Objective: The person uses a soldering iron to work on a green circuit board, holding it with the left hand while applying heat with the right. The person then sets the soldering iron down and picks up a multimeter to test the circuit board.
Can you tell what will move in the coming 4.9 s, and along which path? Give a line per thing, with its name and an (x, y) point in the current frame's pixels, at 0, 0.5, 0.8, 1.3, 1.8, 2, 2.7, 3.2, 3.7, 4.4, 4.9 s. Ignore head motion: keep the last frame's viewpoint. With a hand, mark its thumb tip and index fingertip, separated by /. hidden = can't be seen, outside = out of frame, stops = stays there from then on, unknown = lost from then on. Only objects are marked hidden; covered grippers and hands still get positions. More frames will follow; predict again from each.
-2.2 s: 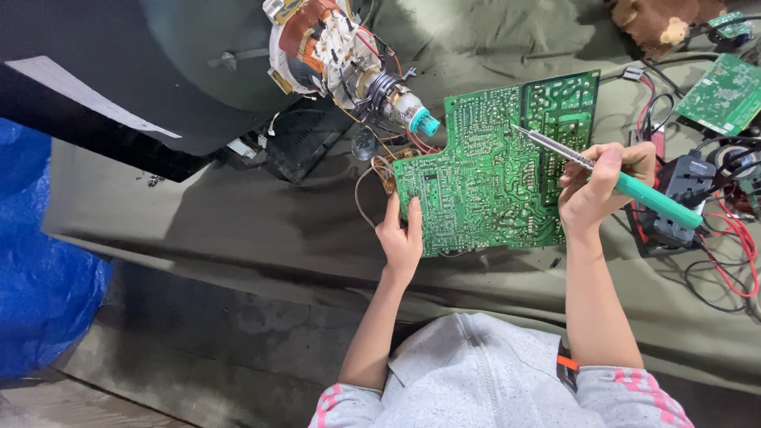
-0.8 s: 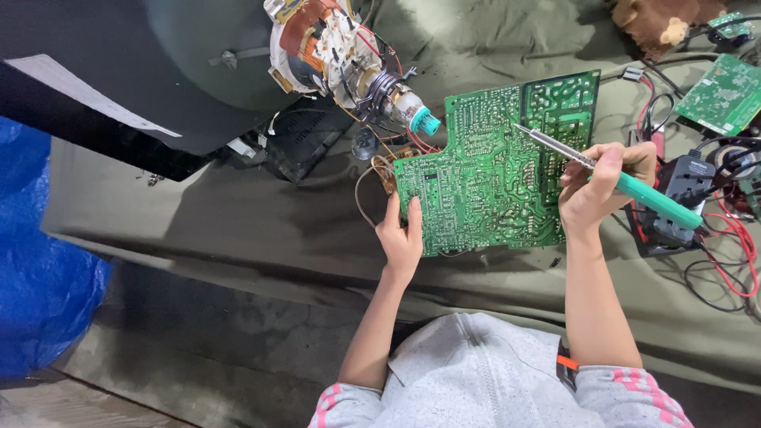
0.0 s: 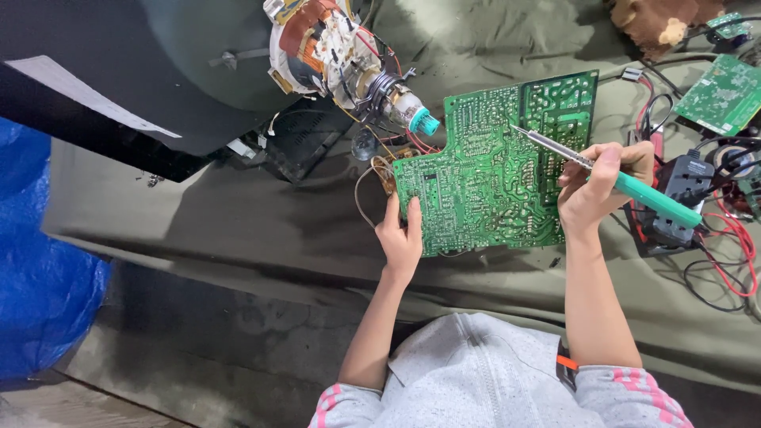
soldering iron with teal handle: (617, 181) (618, 180) (617, 180) (617, 180) (614, 177) (614, 177) (610, 176) (609, 175) (607, 177) (608, 181) (602, 179)
right hand: (610, 148)/(610, 163) (611, 148)/(611, 163) (608, 147)/(611, 163) (610, 146)/(611, 164) (605, 143)/(606, 162) (606, 145)/(608, 162) (600, 144)/(604, 160) (598, 153)/(605, 157) (597, 155)/(605, 158) (599, 149)/(603, 163) (589, 152)/(598, 163)

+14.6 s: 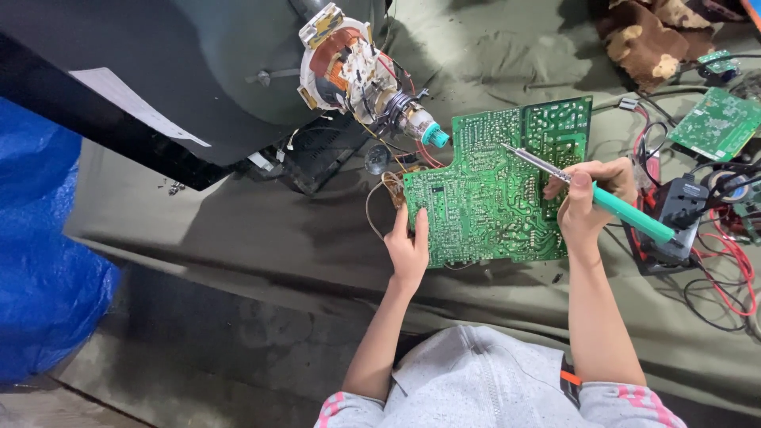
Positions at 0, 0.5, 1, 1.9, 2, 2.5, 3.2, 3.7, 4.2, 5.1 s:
soldering iron with teal handle: (594, 195) (591, 193) (592, 194) (591, 193) (590, 193) (592, 193) (613, 204) (605, 197) stops
right hand: (578, 170)/(588, 177) (574, 170)/(586, 174) (574, 171)/(586, 175) (574, 171)/(586, 175) (571, 171)/(585, 175) (576, 172)/(586, 174) (608, 170)/(606, 185) (596, 165)/(605, 182) (592, 164)/(599, 180) (591, 164)/(598, 180)

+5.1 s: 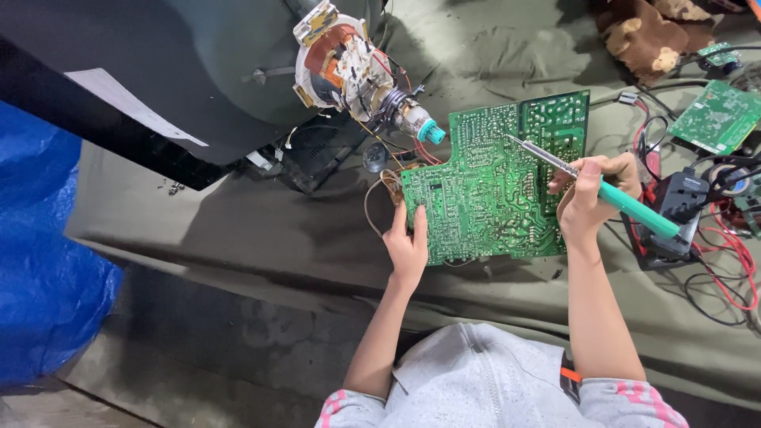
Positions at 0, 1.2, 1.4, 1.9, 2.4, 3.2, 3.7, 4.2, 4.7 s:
soldering iron with teal handle: (601, 189) (601, 189) (600, 189) (601, 190) (603, 190) (610, 221) (618, 198) (615, 193) (608, 191)
right hand: (589, 159)/(596, 175) (590, 159)/(594, 175) (589, 161)/(597, 175) (592, 160)/(598, 173) (592, 160)/(598, 172) (593, 191)/(586, 212) (611, 165)/(602, 184) (615, 157)/(606, 175) (608, 156)/(600, 177)

